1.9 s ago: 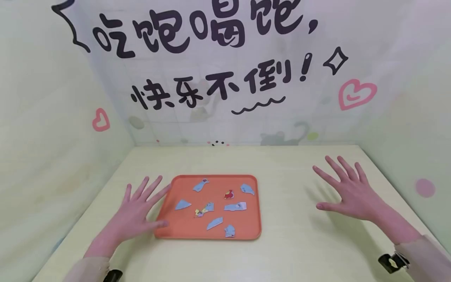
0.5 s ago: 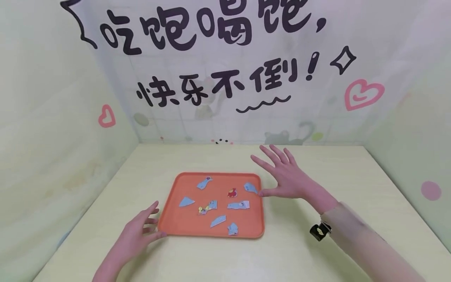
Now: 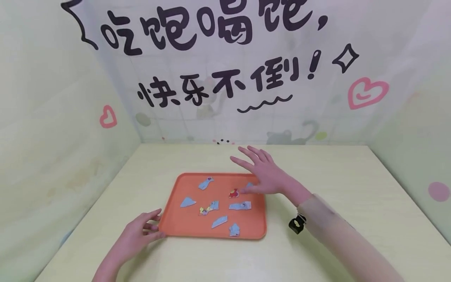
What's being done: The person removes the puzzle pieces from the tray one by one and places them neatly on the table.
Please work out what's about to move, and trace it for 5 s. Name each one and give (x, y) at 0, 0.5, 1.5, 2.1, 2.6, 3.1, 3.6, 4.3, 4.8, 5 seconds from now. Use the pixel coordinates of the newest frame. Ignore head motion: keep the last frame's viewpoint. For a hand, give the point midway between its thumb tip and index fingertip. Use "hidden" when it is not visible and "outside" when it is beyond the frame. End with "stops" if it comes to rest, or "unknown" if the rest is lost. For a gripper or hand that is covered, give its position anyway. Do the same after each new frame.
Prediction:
blue puzzle piece with a purple spot: (206, 183) (206, 183) (206, 183) (205, 185) (204, 187) (205, 187) (209, 183) (232, 169) (255, 167) (262, 167)
right hand: (229, 174) (217, 172) (197, 178) (199, 186) (199, 186) (201, 187) (208, 182) (230, 169) (252, 166) (259, 167)

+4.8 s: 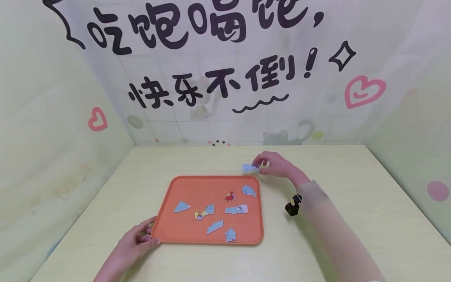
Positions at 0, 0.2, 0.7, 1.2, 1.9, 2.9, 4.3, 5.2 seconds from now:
blue puzzle piece with a purple spot: (251, 168) (258, 169) (267, 172) stops
right hand: (248, 168) (255, 169) (265, 172) (266, 174) (266, 174) (262, 169) (238, 191) (236, 192)

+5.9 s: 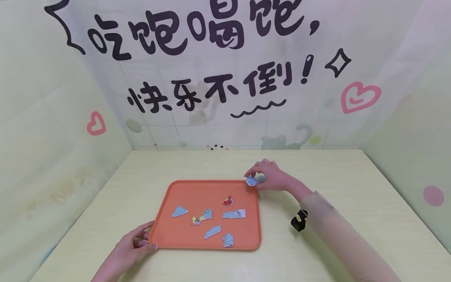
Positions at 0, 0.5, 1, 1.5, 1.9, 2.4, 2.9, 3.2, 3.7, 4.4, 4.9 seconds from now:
small blue puzzle piece: (252, 182) (262, 174) (273, 169) (285, 170) (287, 175) stops
right hand: (243, 181) (252, 173) (264, 168) (275, 169) (277, 175) (277, 176) (276, 177) (276, 177) (276, 175) (252, 174) (235, 191)

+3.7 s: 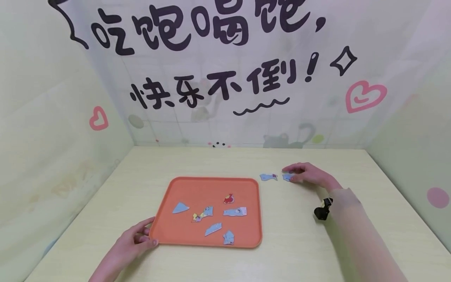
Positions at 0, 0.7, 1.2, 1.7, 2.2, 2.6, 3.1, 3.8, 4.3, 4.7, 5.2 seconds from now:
long blue puzzle piece with a pink end: (235, 211) (235, 211) (235, 211) (235, 211) (236, 213) (241, 205) (252, 192) (279, 173) (298, 168) (308, 170) (315, 177)
right hand: (278, 174) (253, 172) (236, 189) (230, 211) (231, 213) (238, 205) (249, 191) (275, 173) (295, 168) (304, 170) (310, 176)

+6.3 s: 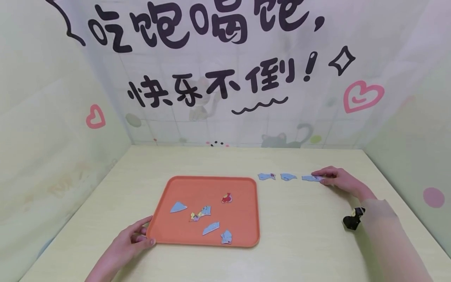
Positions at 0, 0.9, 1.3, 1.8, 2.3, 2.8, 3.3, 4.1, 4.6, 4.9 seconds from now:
right hand: (308, 177) (307, 174) (297, 166) (268, 159) (239, 167) (224, 181) (218, 192) (218, 200) (220, 200) (224, 195)

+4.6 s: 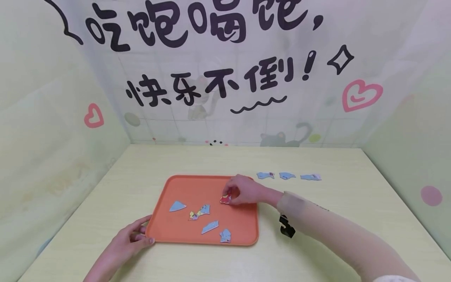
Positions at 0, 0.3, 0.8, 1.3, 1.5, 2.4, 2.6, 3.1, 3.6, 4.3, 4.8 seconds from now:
red puzzle piece: (225, 200) (230, 195) (250, 183) (275, 170) (285, 166) (326, 167) (329, 169) (331, 178) (331, 178) (332, 178) hidden
right hand: (219, 199) (223, 195) (243, 182) (267, 171) (277, 167) (316, 168) (319, 171) (323, 177) (323, 178) (322, 177) (297, 166)

